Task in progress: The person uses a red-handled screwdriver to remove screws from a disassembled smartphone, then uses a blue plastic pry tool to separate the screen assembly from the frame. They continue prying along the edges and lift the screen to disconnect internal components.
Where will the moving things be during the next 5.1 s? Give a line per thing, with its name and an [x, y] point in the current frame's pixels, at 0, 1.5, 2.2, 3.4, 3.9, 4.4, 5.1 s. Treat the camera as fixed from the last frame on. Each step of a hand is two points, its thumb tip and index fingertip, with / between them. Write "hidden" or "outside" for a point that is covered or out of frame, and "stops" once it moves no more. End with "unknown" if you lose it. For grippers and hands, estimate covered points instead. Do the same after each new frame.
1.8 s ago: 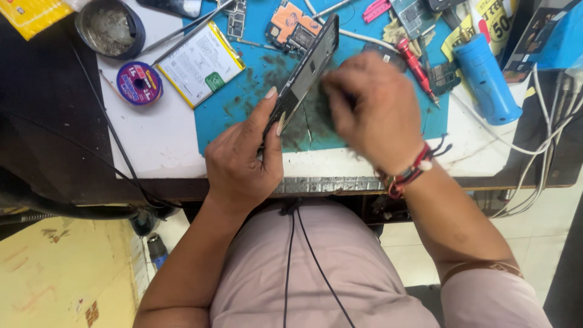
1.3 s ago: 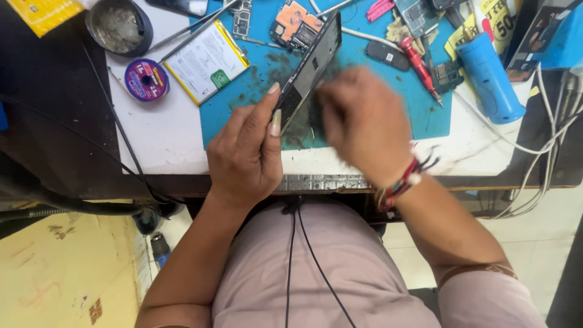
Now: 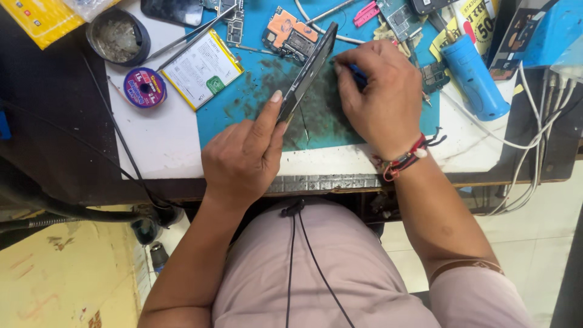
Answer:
blue-handled pry blade: [361, 77] hidden [382, 142] [368, 161] [370, 163] [371, 165] [403, 135]
left hand: [282, 123]/[277, 93] [286, 126]/[286, 93] [280, 133]/[283, 90] [281, 125]/[277, 86] [282, 123]/[276, 85] [279, 121]/[274, 87] [263, 117]/[271, 86]
right hand: [342, 66]/[342, 59] [325, 76]/[324, 72] [305, 124]/[305, 117] [293, 153]/[295, 145] [339, 60]/[338, 55] [295, 158]/[291, 146] [378, 116]/[387, 113]

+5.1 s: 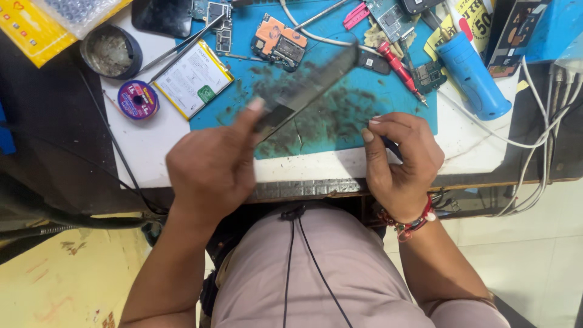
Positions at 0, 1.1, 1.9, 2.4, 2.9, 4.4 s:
black and silver phone frame: [299, 97] [299, 118] stops
blue-handled pry blade: [394, 148] [340, 177] hidden hidden hidden [340, 119]
left hand: [250, 132]/[255, 103] [264, 157]/[266, 131] [269, 163]/[226, 120] [271, 156]/[237, 112] stops
right hand: [368, 128]/[376, 125] [340, 180]/[347, 169] [272, 124]/[264, 116] [255, 111]/[248, 101] [254, 112]/[247, 101] [251, 122]/[247, 112]

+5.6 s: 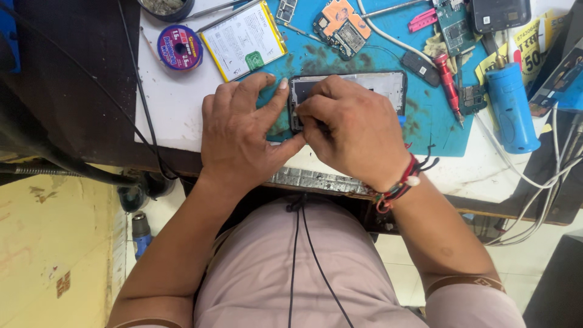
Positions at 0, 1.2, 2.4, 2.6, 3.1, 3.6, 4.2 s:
blue-handled pry blade: [397, 120] [392, 123] [392, 120] [393, 112] [396, 109] [395, 98] hidden
right hand: [303, 119]/[303, 111] [304, 105]/[300, 97] [304, 126]/[300, 120] [307, 132]/[301, 125] [312, 132]/[306, 125] [318, 135]/[301, 121] [316, 95]/[312, 88]

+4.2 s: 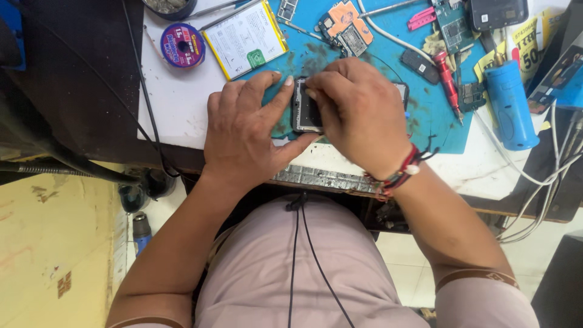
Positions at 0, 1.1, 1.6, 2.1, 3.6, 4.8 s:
black and silver phone frame: [350, 108] [359, 117] [357, 118] [356, 114] [356, 103] [362, 105]
blue-handled pry blade: hidden hidden [467, 132] [463, 143] [390, 179] [410, 78]
left hand: [311, 139]/[289, 81] [326, 160]/[297, 110] [333, 161]/[296, 118] [334, 162]/[297, 118] [319, 149]/[298, 126] [341, 166]/[303, 126]
right hand: [315, 93]/[311, 87] [342, 128]/[337, 116] [386, 86]/[383, 84] [400, 82]/[397, 78] [320, 148]/[315, 125] [397, 64]/[398, 60]

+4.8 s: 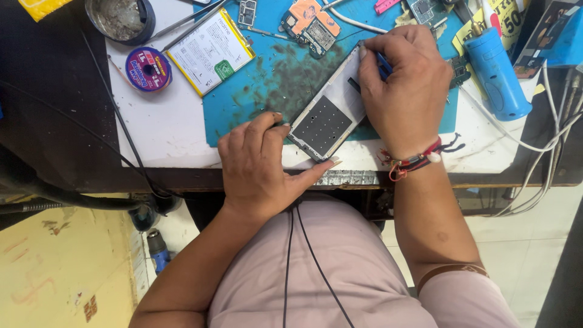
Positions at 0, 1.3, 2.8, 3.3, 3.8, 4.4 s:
black and silver phone frame: [341, 101] [342, 101] [345, 99] [344, 109] [332, 91] [270, 89]
blue-handled pry blade: [385, 67] [385, 70] hidden [399, 133] [376, 142] [383, 102]
circuit board with orange shield: [312, 25] [312, 25] [312, 25] [312, 25] [318, 36] [316, 73]
left hand: [328, 164]/[284, 130] [328, 163]/[286, 130] [317, 160]/[286, 126] [323, 165]/[283, 121] [301, 153]/[251, 85] [267, 135]/[247, 94]
right hand: [371, 54]/[370, 50] [371, 58]/[371, 55] [307, 125]/[308, 116] [352, 123]/[367, 101] [339, 119]/[350, 106] [363, 101]/[354, 87]

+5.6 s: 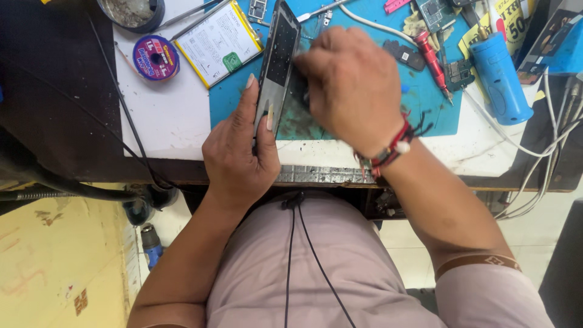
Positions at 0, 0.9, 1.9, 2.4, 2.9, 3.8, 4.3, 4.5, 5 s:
black and silver phone frame: [275, 75] [279, 74] [276, 74] [316, 81] [234, 97] [257, 87] [275, 94] [297, 90] [267, 56]
blue-handled pry blade: [401, 88] [395, 96] [399, 110] [411, 39] stops
small yellowish rag: [416, 26] [416, 26] [416, 26] [416, 26] [426, 14] [315, 112] [319, 110] [323, 29] [333, 101]
left hand: [264, 117]/[249, 79] [265, 114]/[253, 76] [263, 113]/[247, 73] [292, 134]/[274, 102] [234, 102]/[238, 79] [252, 82]/[266, 80] [267, 78]/[276, 66] [288, 80]/[294, 68] [264, 51]/[273, 40]
right hand: [314, 72]/[298, 62] [304, 103]/[293, 92] [317, 118]/[304, 103] [325, 100]/[327, 73] [420, 21]/[432, 22] [318, 133]/[316, 120] [322, 101]/[329, 105] [335, 73]/[345, 77] [336, 116]/[346, 117]

